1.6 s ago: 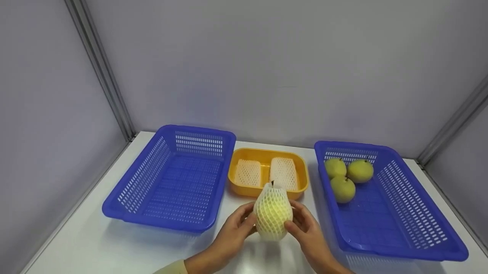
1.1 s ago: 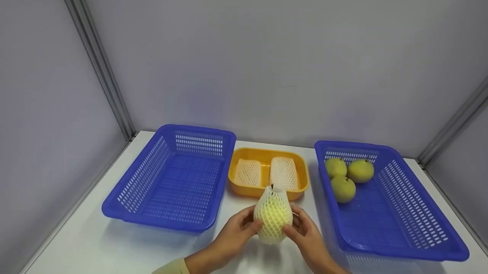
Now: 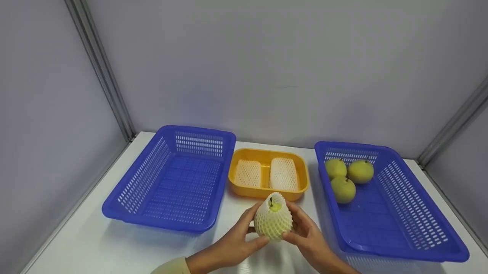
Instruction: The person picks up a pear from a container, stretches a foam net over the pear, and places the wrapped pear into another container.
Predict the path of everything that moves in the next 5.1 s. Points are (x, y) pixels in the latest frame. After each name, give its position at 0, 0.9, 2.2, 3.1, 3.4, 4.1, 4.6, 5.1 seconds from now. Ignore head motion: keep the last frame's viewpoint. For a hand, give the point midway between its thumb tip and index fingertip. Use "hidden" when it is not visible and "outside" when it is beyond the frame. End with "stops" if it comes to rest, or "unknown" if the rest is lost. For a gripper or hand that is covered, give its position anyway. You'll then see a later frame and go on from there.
pear in white foam net: (273, 219) (258, 211) (180, 152) (197, 141) (206, 152) (214, 155) stops
left hand: (267, 215) (259, 206) (181, 150) (197, 143) (206, 151) (216, 153) (215, 153) (216, 146)
right hand: (282, 214) (278, 202) (209, 226) (208, 226) (206, 227) (208, 227) (208, 227) (213, 223)

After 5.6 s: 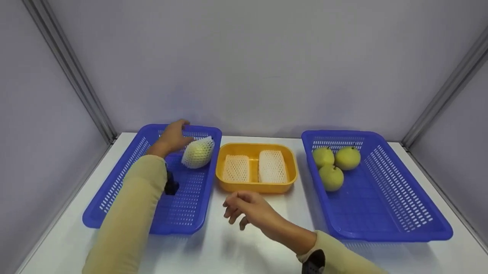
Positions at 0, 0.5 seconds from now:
right hand: (226, 201) (273, 151)

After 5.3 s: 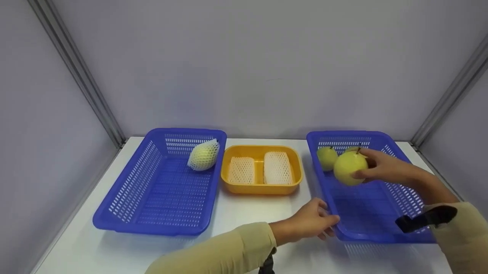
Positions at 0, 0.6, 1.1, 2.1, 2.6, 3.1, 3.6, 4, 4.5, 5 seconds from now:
yellow-green pear: (351, 168) (335, 171) (317, 174) (290, 212) (276, 229) (268, 236) (266, 231) (267, 226) stops
left hand: (333, 211) (320, 165) (316, 169) (291, 208) (277, 224) (270, 233) (267, 229) (268, 223) stops
right hand: (348, 165) (335, 170) (320, 170) (298, 206) (282, 223) (274, 230) (273, 227) (273, 221) (273, 221) (276, 220)

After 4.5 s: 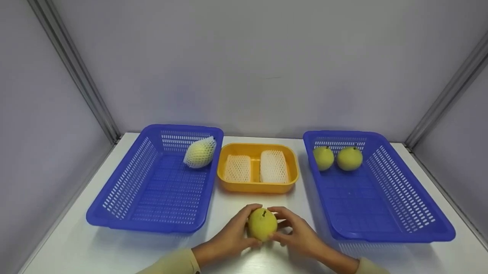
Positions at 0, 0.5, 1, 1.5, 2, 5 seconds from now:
right hand: (268, 219) (272, 218) (279, 195) (281, 186) stops

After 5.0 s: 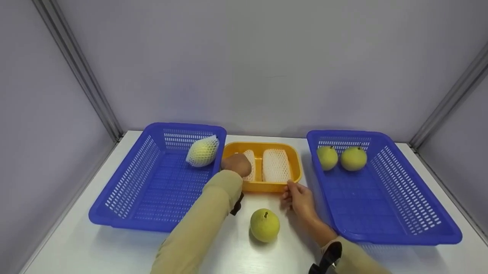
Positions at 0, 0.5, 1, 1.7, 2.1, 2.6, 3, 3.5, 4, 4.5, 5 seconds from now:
white foam net sleeve: hidden hidden (255, 156) (262, 141) (274, 160) (264, 187) (261, 198) (269, 196) (266, 206) (266, 217) (266, 217)
right hand: (287, 184) (287, 184) (286, 188) (281, 189) (282, 183) (284, 186) (281, 186) (283, 186) (280, 200) (279, 211) (283, 206)

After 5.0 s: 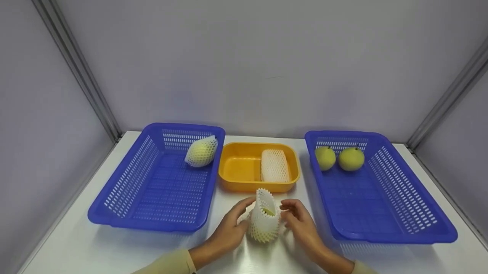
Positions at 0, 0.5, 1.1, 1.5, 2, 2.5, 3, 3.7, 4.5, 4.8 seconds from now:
yellow-green pear: (264, 226) (264, 225) (264, 225) (264, 225) (265, 226) (265, 225) (264, 218) (265, 209) (266, 204) (268, 201)
white foam net sleeve: (265, 217) (264, 215) (264, 219) (264, 219) (265, 222) (265, 224) (264, 218) (265, 212) (266, 208) (268, 205)
left hand: (254, 206) (265, 214) (257, 220) (262, 212) (263, 218) (258, 221) (261, 214) (262, 202) (265, 201) (258, 194)
right hand: (281, 206) (268, 213) (268, 221) (270, 215) (268, 220) (268, 223) (268, 218) (274, 206) (276, 202) (281, 200)

